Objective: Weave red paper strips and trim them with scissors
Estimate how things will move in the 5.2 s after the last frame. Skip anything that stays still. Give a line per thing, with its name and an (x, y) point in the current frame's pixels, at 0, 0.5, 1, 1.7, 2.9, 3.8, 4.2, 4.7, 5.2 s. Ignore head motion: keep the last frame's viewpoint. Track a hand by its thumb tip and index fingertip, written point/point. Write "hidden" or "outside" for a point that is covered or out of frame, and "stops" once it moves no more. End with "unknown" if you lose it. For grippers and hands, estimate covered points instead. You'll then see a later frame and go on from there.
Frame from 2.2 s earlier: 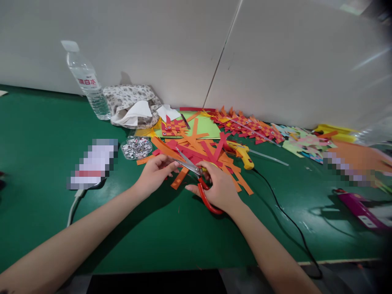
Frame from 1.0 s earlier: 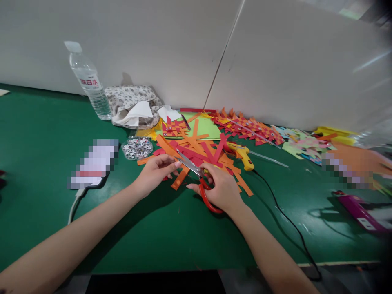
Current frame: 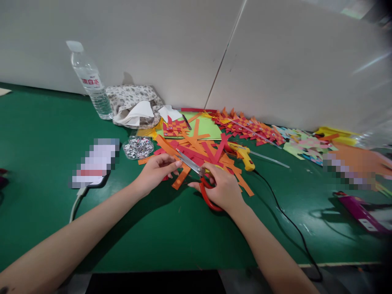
orange paper strip: (170, 149) (168, 150) (170, 152) (172, 153) (174, 153) (172, 156) (178, 162) (183, 169) (185, 169)
left hand: (184, 163)/(178, 168) (184, 163)/(178, 167) (185, 166)/(179, 169) (186, 168)/(182, 170) (186, 168)/(181, 168) (181, 160)/(175, 164) (185, 165)/(179, 168) (190, 174)/(184, 174) (191, 172)/(183, 175)
right hand: (191, 184)/(201, 173) (191, 184)/(201, 172) (190, 184)/(199, 166) (189, 184)/(200, 168) (190, 183)/(201, 169) (190, 183)/(201, 170) (197, 173)/(205, 166) (194, 184)/(200, 169) (195, 184)/(200, 168)

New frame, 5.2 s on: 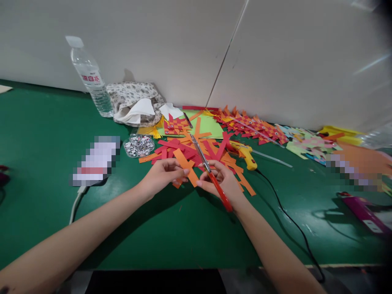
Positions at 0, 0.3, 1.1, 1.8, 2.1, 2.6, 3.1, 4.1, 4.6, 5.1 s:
red and yellow handled scissors: (210, 172) (210, 172) (215, 168) (221, 167) (223, 166) (233, 162) (226, 165) (230, 161) (222, 170) (218, 171)
orange paper strip: (186, 167) (186, 168) (188, 165) (193, 181) (198, 174) (197, 168) (186, 166) (166, 162) stops
long orange paper strip: hidden hidden hidden hidden hidden hidden (219, 179) (221, 179) (208, 184) (200, 177)
left hand: (192, 171)/(184, 174) (193, 173)/(185, 174) (187, 163)/(182, 172) (186, 176)/(195, 179) (193, 183)/(193, 170) (191, 177)/(189, 164) unknown
right hand: (197, 182)/(202, 167) (197, 182)/(201, 167) (199, 178)/(205, 164) (204, 173)/(210, 160) (204, 172)/(213, 158) (215, 164)/(227, 153) (220, 169)/(224, 159) (218, 167)/(223, 155) (213, 186)/(210, 165) (208, 186)/(206, 168)

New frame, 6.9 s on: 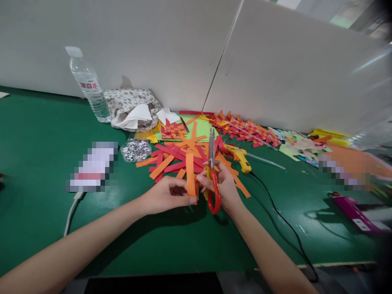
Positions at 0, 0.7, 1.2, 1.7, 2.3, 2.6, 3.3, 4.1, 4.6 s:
red and yellow handled scissors: (212, 171) (216, 174) (217, 173) (210, 175) (214, 174) (216, 172) (217, 171) (228, 166) (229, 166)
long orange paper strip: (190, 176) (198, 185) (193, 188) (193, 192) (192, 194) (191, 195) (193, 194) (201, 185) (201, 184)
left hand: (197, 202)/(195, 201) (197, 205)/(185, 201) (195, 198)/(179, 187) (195, 192)/(178, 187) (195, 192)/(178, 187) (196, 194)/(178, 188) (196, 198)/(179, 190) (195, 204)/(181, 191) (194, 206)/(182, 190)
right hand: (197, 180)/(206, 165) (197, 186)/(207, 168) (197, 183)/(207, 167) (194, 188)/(205, 168) (197, 184)/(207, 168) (197, 183)/(208, 167) (199, 180)/(210, 165) (211, 168)/(224, 160) (211, 168)/(225, 160)

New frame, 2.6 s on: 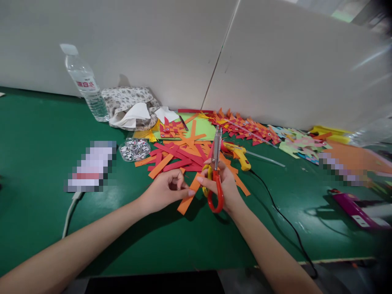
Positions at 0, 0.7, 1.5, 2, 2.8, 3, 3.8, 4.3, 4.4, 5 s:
red and yellow handled scissors: (216, 170) (216, 169) (227, 164) (228, 164) (234, 163) (234, 163) (219, 163) (218, 165) (213, 168) (204, 175)
long orange paper strip: (190, 194) (192, 193) (200, 183) (200, 183) (201, 170) (201, 170) (168, 156) stops
left hand: (195, 192)/(177, 187) (195, 196)/(178, 188) (194, 203)/(180, 190) (193, 205)/(181, 188) (184, 180)/(183, 173) (183, 180)/(183, 174) (166, 160)/(164, 151) (173, 172)/(180, 164) (173, 172)/(180, 165) (180, 180)/(186, 178)
right hand: (196, 181)/(207, 165) (198, 178)/(209, 163) (210, 167)/(223, 158) (210, 166)/(224, 158) (216, 164)/(228, 156) (216, 164)/(228, 156) (218, 167)/(220, 157) (212, 168)/(219, 159) (207, 170)/(215, 162) (209, 178)/(209, 170)

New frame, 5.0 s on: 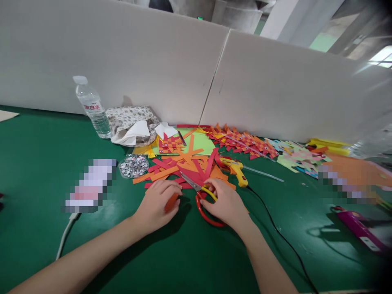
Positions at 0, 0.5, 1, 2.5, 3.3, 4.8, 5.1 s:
orange paper strip: (171, 202) (171, 202) (171, 202) (176, 200) (170, 188) (169, 198) (168, 199)
left hand: (176, 199)/(182, 196) (183, 213)/(187, 215) (172, 197)/(180, 190) (174, 205)/(169, 206) (179, 188)/(174, 187) (182, 195)/(179, 193) (182, 196)/(185, 199)
right hand: (205, 196)/(205, 187) (216, 183)/(219, 184) (215, 181)/(218, 187) (178, 183)/(178, 182) (191, 177)/(194, 171) (188, 168)/(192, 174) (180, 185)/(183, 180)

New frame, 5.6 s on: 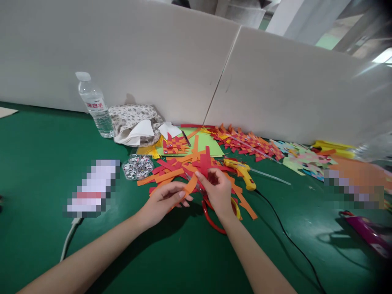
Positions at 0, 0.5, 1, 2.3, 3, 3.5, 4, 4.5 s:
orange paper strip: (186, 190) (176, 197) (174, 195) (177, 197) (177, 208) (175, 190) (171, 193) (171, 196)
red paper strip: (205, 166) (215, 166) (205, 173) (205, 176) (189, 186) (176, 194) (166, 190) (167, 187)
left hand: (187, 192)/(188, 190) (186, 187)/(185, 191) (176, 177)/(177, 177) (181, 182)/(179, 178) (188, 190)/(189, 199) (181, 182)/(180, 185) (177, 178)/(172, 179) (179, 185)/(170, 180)
right hand: (198, 173)/(205, 176) (206, 170)/(204, 179) (212, 172)/(215, 196) (209, 176)/(207, 195) (194, 188)/(196, 204) (193, 183)/(192, 178) (189, 186)/(189, 182) (187, 189)/(187, 184)

